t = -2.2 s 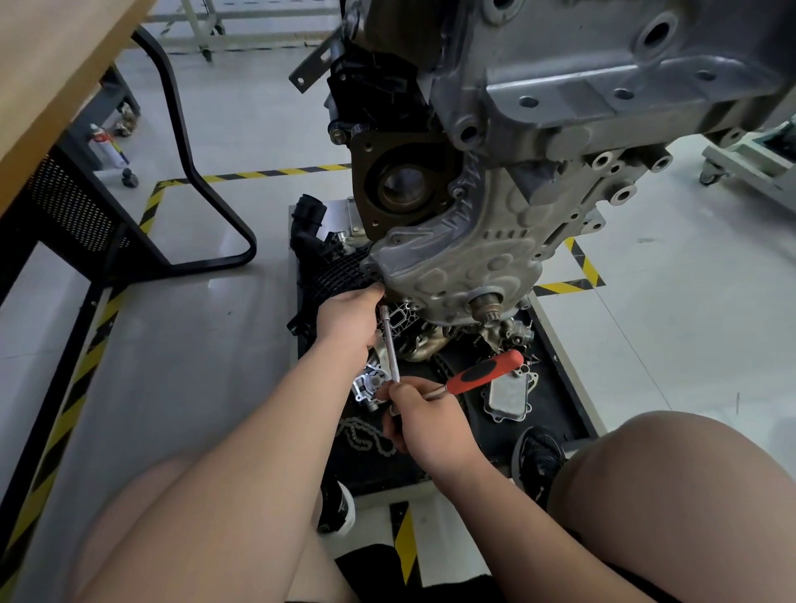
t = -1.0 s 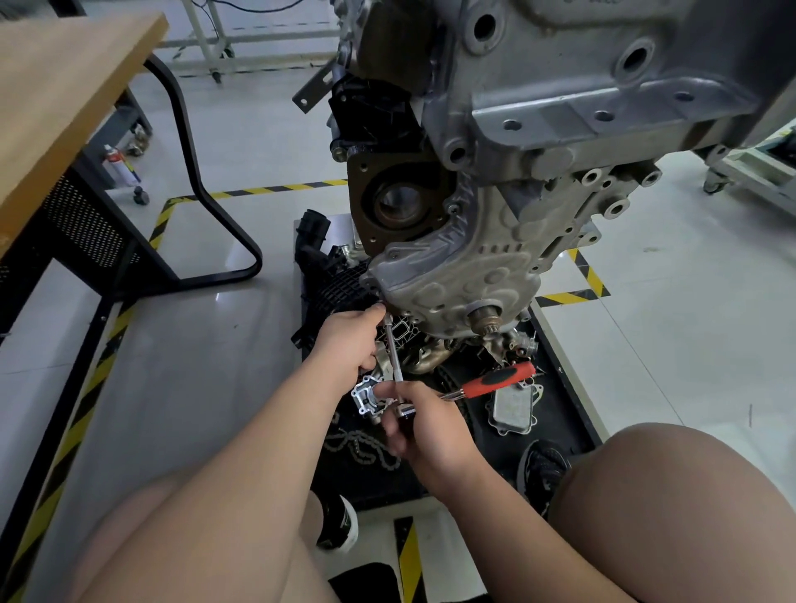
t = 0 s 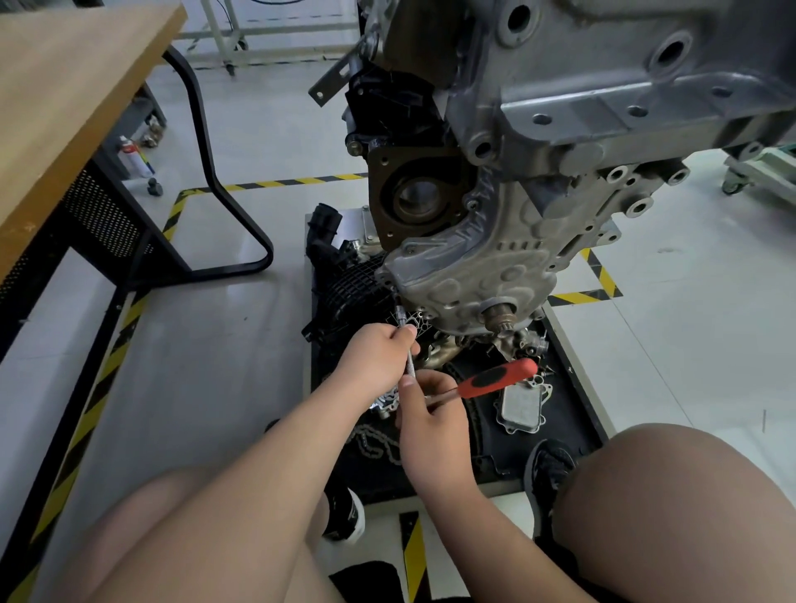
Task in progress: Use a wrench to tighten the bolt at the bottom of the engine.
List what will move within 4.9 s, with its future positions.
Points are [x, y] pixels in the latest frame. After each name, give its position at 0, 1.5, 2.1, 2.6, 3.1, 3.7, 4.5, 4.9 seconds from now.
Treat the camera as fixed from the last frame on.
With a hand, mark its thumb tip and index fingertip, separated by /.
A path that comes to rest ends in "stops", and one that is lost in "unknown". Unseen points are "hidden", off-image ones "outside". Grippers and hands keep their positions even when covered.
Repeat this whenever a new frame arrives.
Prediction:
right hand: [404, 376]/[401, 382] [415, 380]/[402, 390] [415, 372]/[406, 387] [422, 377]/[406, 390] [412, 380]/[402, 392] [429, 374]/[409, 387] [417, 380]/[406, 392] [405, 387]/[408, 386]

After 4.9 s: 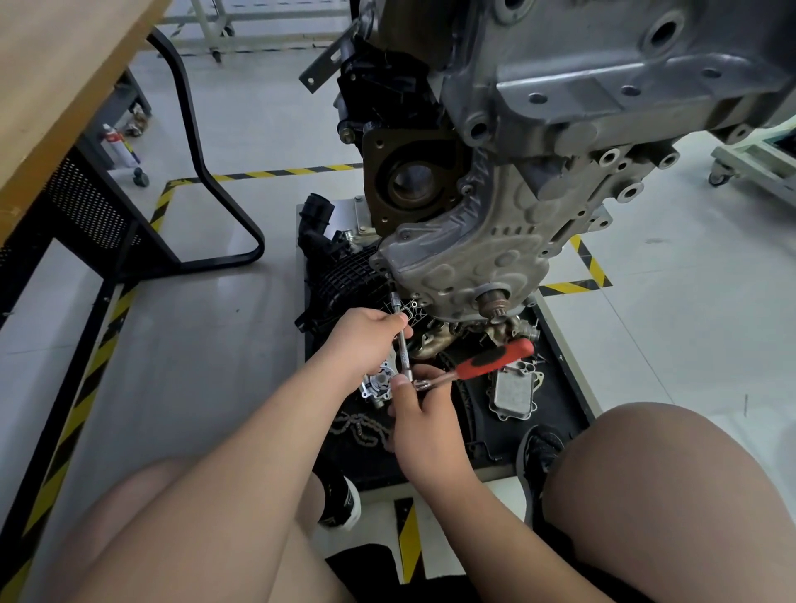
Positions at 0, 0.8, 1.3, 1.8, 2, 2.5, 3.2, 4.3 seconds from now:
left hand: [400, 313]/[410, 333] [400, 313]/[412, 337] [402, 314]/[411, 343] [404, 315]/[409, 344] [402, 317]/[408, 344] [402, 313]/[410, 342] [403, 316]/[408, 346] [407, 324]/[415, 355]
right hand: [401, 371]/[404, 371] [419, 368]/[388, 393] [421, 366]/[375, 392] [403, 363]/[372, 400] [386, 377]/[384, 411] [428, 363]/[380, 409] [400, 365]/[374, 405] [426, 363]/[392, 405]

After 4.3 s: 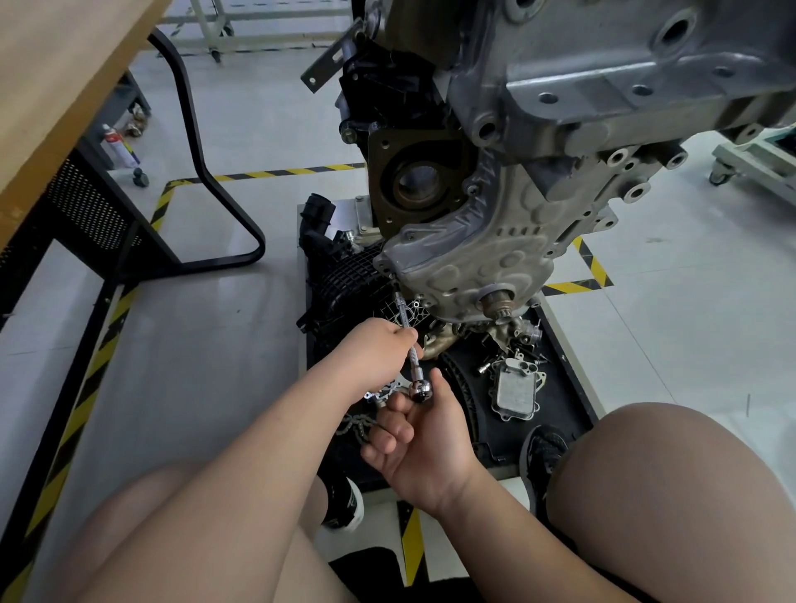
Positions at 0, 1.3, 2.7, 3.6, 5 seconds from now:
right hand: [431, 365]/[398, 407] [420, 363]/[403, 390] [418, 364]/[398, 401] [410, 369]/[397, 407] [404, 372]/[388, 393]

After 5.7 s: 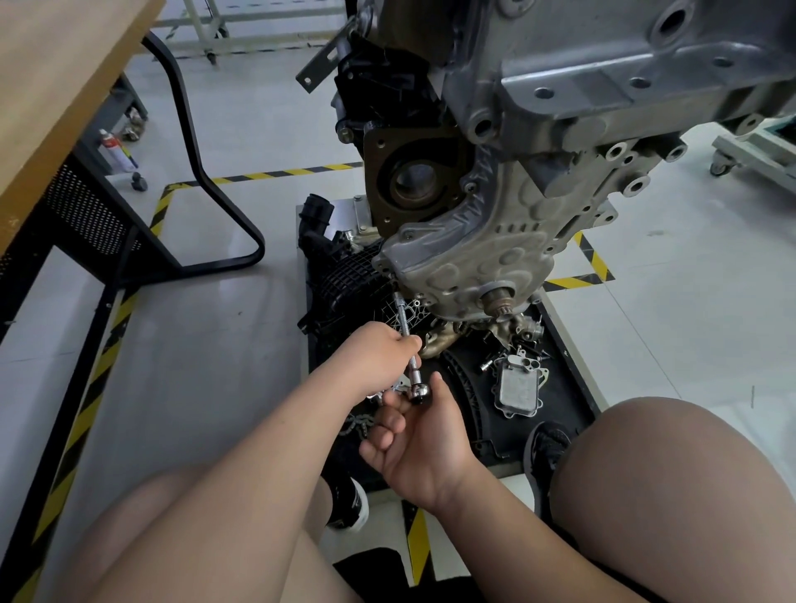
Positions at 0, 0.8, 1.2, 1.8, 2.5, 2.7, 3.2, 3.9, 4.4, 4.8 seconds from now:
left hand: [416, 332]/[413, 366] [416, 334]/[413, 366] [416, 334]/[416, 369] [420, 341]/[409, 370] [421, 343]/[404, 371] [419, 346]/[396, 373] [420, 338]/[414, 369] [414, 339]/[398, 376] [416, 340]/[394, 369] [416, 337]/[404, 370]
right hand: [430, 368]/[385, 400] [410, 373]/[394, 405] [425, 370]/[386, 398] [430, 369]/[387, 403] [419, 368]/[390, 390] [411, 371]/[390, 388] [429, 370]/[386, 398] [417, 370]/[383, 401] [414, 372]/[383, 398] [428, 369]/[385, 402]

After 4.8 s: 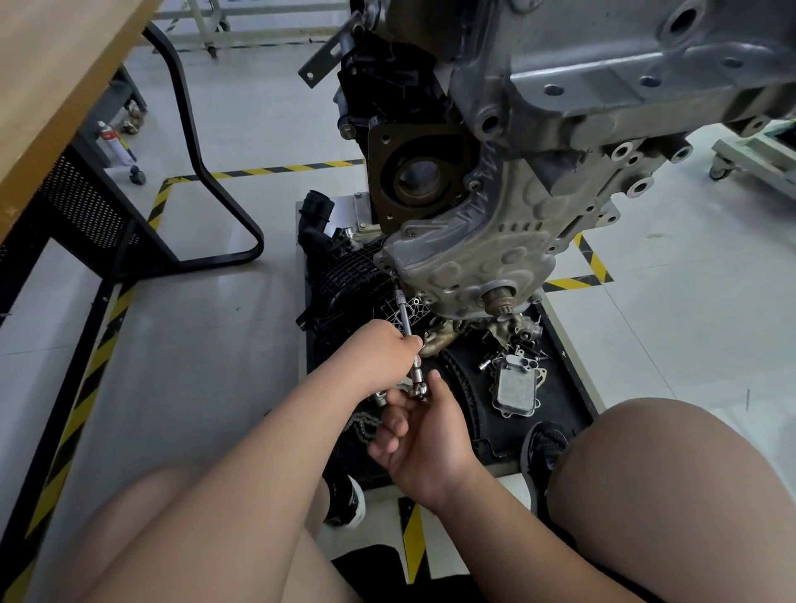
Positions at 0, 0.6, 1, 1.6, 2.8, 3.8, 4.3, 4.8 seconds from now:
left hand: [417, 335]/[404, 368] [417, 336]/[394, 370] [416, 336]/[397, 368] [420, 333]/[421, 366] [422, 335]/[406, 366] [421, 334]/[408, 366] [427, 335]/[408, 366] [422, 335]/[420, 367]
right hand: [428, 367]/[385, 399] [421, 365]/[383, 399] [407, 369]/[388, 390] [429, 365]/[386, 396] [420, 362]/[384, 391] [414, 361]/[381, 391] [421, 361]/[386, 387] [431, 363]/[382, 400]

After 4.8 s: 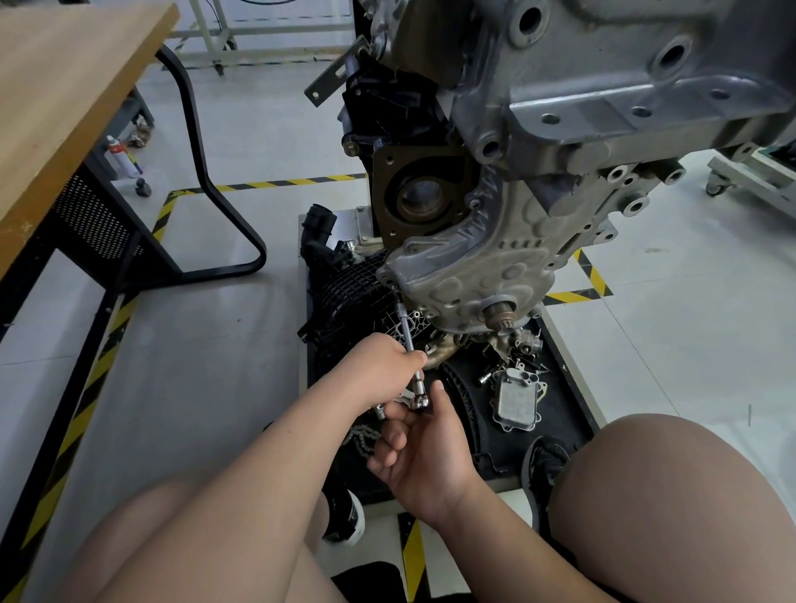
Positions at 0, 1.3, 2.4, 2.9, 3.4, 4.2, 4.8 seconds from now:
left hand: [423, 349]/[421, 381] [418, 351]/[406, 379] [420, 355]/[397, 382] [422, 352]/[402, 386] stops
right hand: [432, 377]/[384, 414] [427, 378]/[379, 412] [411, 380]/[383, 408] [429, 375]/[380, 414] [408, 378]/[380, 408] [423, 378]/[379, 412] [419, 377]/[376, 417]

